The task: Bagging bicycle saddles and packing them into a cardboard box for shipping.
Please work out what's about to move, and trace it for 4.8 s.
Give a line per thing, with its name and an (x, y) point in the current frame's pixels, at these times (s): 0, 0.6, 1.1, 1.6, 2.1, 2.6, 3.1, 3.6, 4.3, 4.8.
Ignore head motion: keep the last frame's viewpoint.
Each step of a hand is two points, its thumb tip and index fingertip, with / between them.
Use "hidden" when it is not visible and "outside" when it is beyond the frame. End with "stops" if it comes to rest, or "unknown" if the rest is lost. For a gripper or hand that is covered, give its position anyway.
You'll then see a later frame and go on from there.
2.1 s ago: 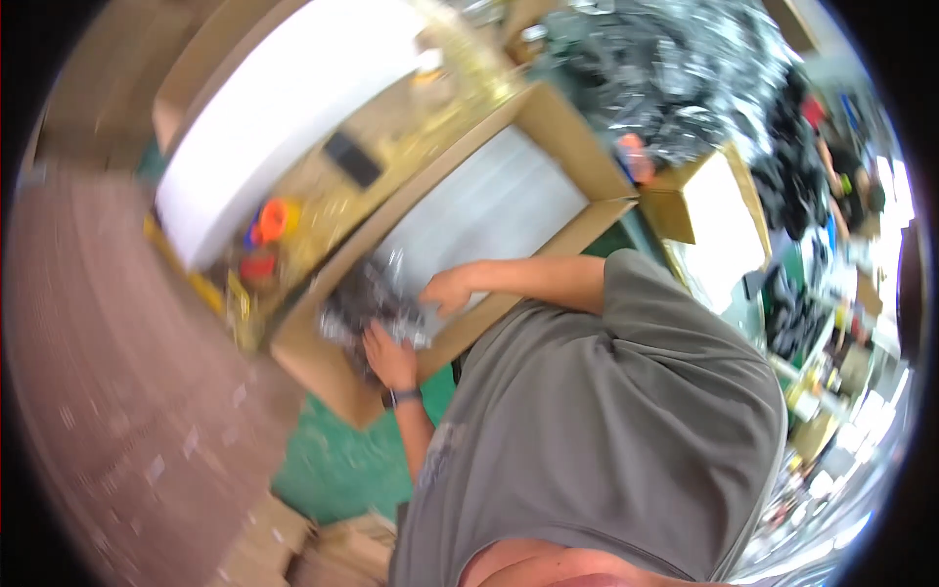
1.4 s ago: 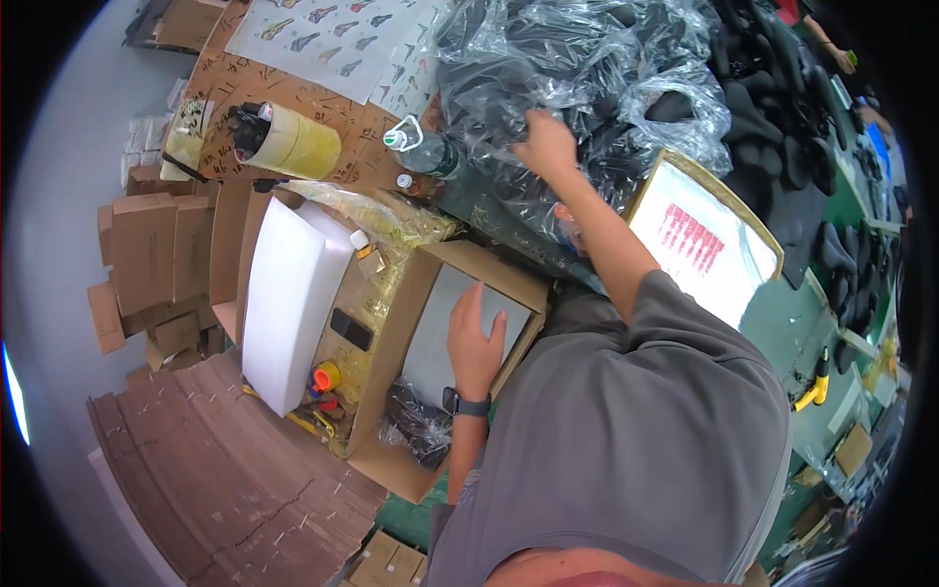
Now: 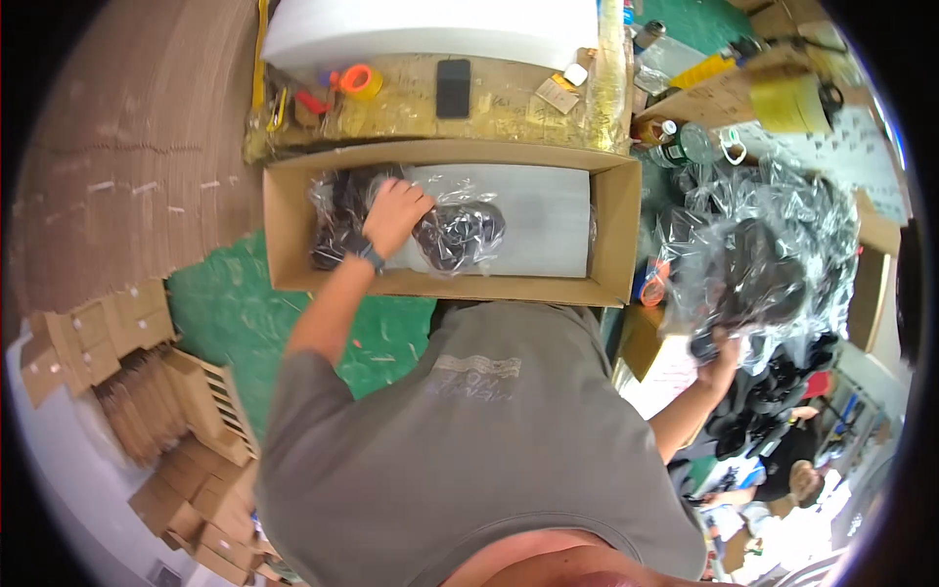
bagged black bicycle saddle: (452, 232) (435, 223) (393, 220) (397, 210) (398, 219) stops
bagged black bicycle saddle: (748, 286) (495, 213) (445, 213) (442, 200) stops
bagged black bicycle saddle: hidden hidden hidden (710, 213) (727, 226) (657, 220) (446, 215) (494, 239) (490, 221) (490, 221)
bagged black bicycle saddle: hidden hidden hidden (785, 257) (785, 257) (785, 256) (772, 237) (599, 229) (540, 212) (531, 209)
left hand: (422, 213)/(427, 207) (441, 233)/(434, 204) (404, 253)/(391, 234) (506, 263)/(488, 224) (655, 279)/(649, 250) (642, 269)/(634, 240) (455, 267)/(454, 245) (508, 213)/(512, 211) (468, 223)/(469, 189) (537, 234)/(527, 199)
right hand: (716, 327)/(730, 300) (501, 222)/(503, 231) (450, 269)/(462, 264) (701, 202)/(723, 206) (726, 234)/(737, 223) (774, 278)/(795, 263) (767, 304)/(785, 294) (608, 277)/(607, 268) (538, 250)/(542, 246) (726, 201)/(732, 195)

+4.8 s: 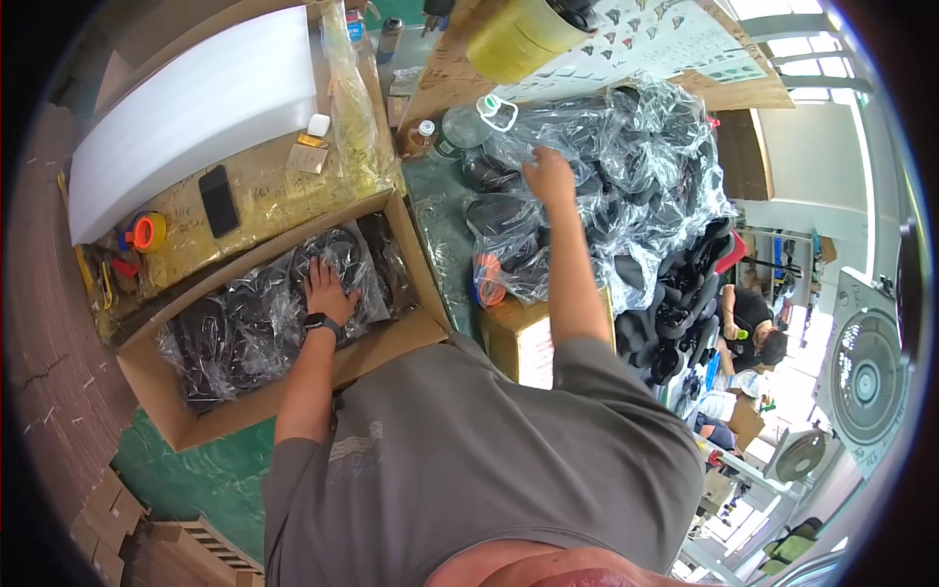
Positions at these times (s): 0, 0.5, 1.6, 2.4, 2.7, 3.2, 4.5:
orange and blue tape dispenser: (487, 279) (487, 279) (478, 235) (394, 317) (271, 401) (143, 477) (169, 256)
bagged black bicycle saddle: (509, 227) (505, 222) (543, 228) (580, 243) (546, 238) (340, 299) (354, 306)
left hand: (356, 292)/(331, 265) (349, 292)/(322, 267) (471, 256)/(457, 234) (370, 345)/(384, 307) (281, 410)/(269, 385) (166, 473)/(158, 407) (193, 270)/(197, 263)
right hand: (523, 162)/(529, 152) (498, 227)/(519, 197) (555, 229)/(568, 214) (657, 213)/(640, 191) (639, 190)/(617, 171) (382, 245)/(371, 219) (401, 301)/(435, 245)

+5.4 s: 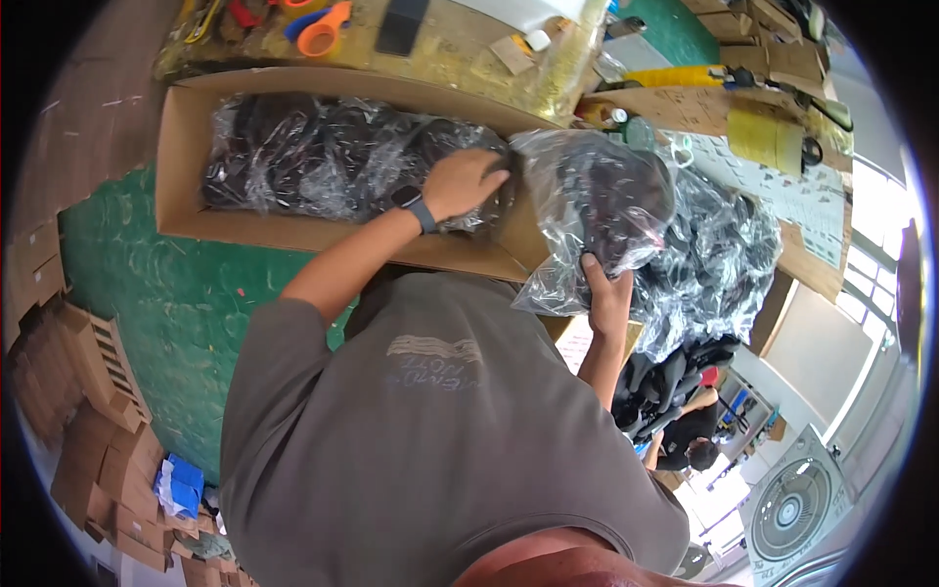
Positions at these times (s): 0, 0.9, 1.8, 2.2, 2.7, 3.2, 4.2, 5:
long cardboard box: (352, 169) (352, 169) (352, 169) (331, 165) (351, 159) (352, 156) (360, 170) (356, 169)
orange and blue tape dispenser: (318, 29) (318, 29) (318, 29) (318, 29) (318, 29) (318, 29) (320, 20) (423, 133)
bagged black bicycle saddle: (458, 164) (425, 159) (425, 159) (425, 159) (425, 159) (425, 159) hidden hidden
bagged black bicycle saddle: (609, 205) (482, 192) (448, 163) (448, 163) (448, 163) (448, 163) hidden hidden
left hand: (503, 179)/(502, 162) (403, 213)/(389, 175) (372, 149)/(359, 110) (310, 150)/(294, 117) (265, 144)/(232, 132) (263, 179)/(257, 115) (300, 166)/(294, 137) (340, 167)/(358, 93)
right hand: (586, 258)/(593, 239) (464, 161)/(482, 137) (580, 192)/(606, 199) (472, 166)/(527, 166) (463, 184)/(512, 172) (458, 213)/(480, 178) (289, 44)/(314, 22) (418, 131)/(448, 127)

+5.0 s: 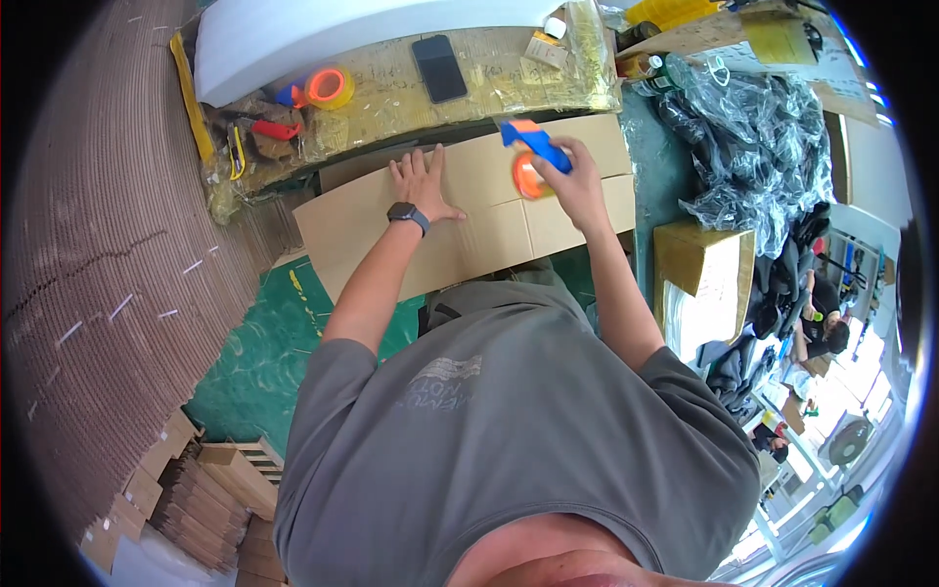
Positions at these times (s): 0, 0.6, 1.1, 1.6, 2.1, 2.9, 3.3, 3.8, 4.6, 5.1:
long cardboard box: (469, 210) (475, 237) (474, 231) (478, 233) (419, 232) (439, 204) (454, 207) (451, 225) (447, 221) (446, 229)
orange and blue tape dispenser: (534, 158) (440, 164) (535, 308) (615, 248) (590, 297) (324, 249) (323, 246) (568, 221) (610, 192) (593, 50)
left hand: (459, 216)/(438, 146) (464, 262)/(426, 204) (453, 250)/(415, 190) (441, 263)/(416, 231) (394, 266)/(373, 244) (269, 250)/(270, 241) (290, 216)/(290, 230) (469, 196)/(430, 185) (512, 192)/(477, 179) (497, 207)/(462, 183)
right hand: (532, 159)/(548, 143) (426, 170)/(435, 166) (533, 317)/(538, 301) (593, 234)/(626, 211) (568, 287)/(581, 256) (334, 272)/(315, 259) (343, 261)/(332, 245) (580, 239)/(568, 222) (608, 200)/(608, 185) (588, 89)/(594, 64)

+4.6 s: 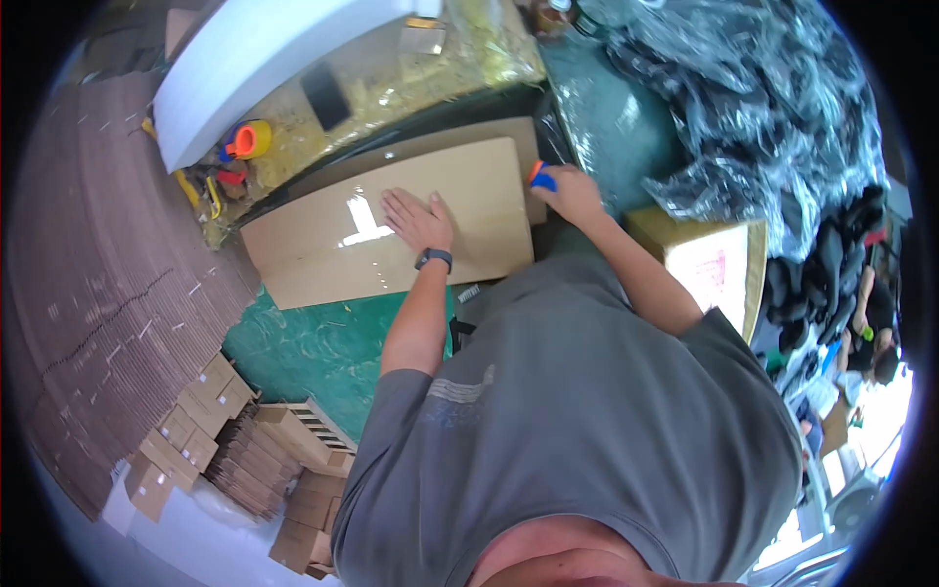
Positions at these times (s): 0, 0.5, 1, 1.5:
long cardboard box: (393, 223) (379, 236) (387, 226) (372, 343)
orange and blue tape dispenser: (543, 179) (470, 18) (483, 10) (483, 10)
left hand: (434, 193)/(394, 188) (419, 211)/(383, 193) (267, 243)/(278, 254) (258, 374)/(272, 376)
right hand: (547, 187)/(549, 168) (481, 65)/(476, 34) (556, 178)/(567, 192) (666, 241)/(649, 227)

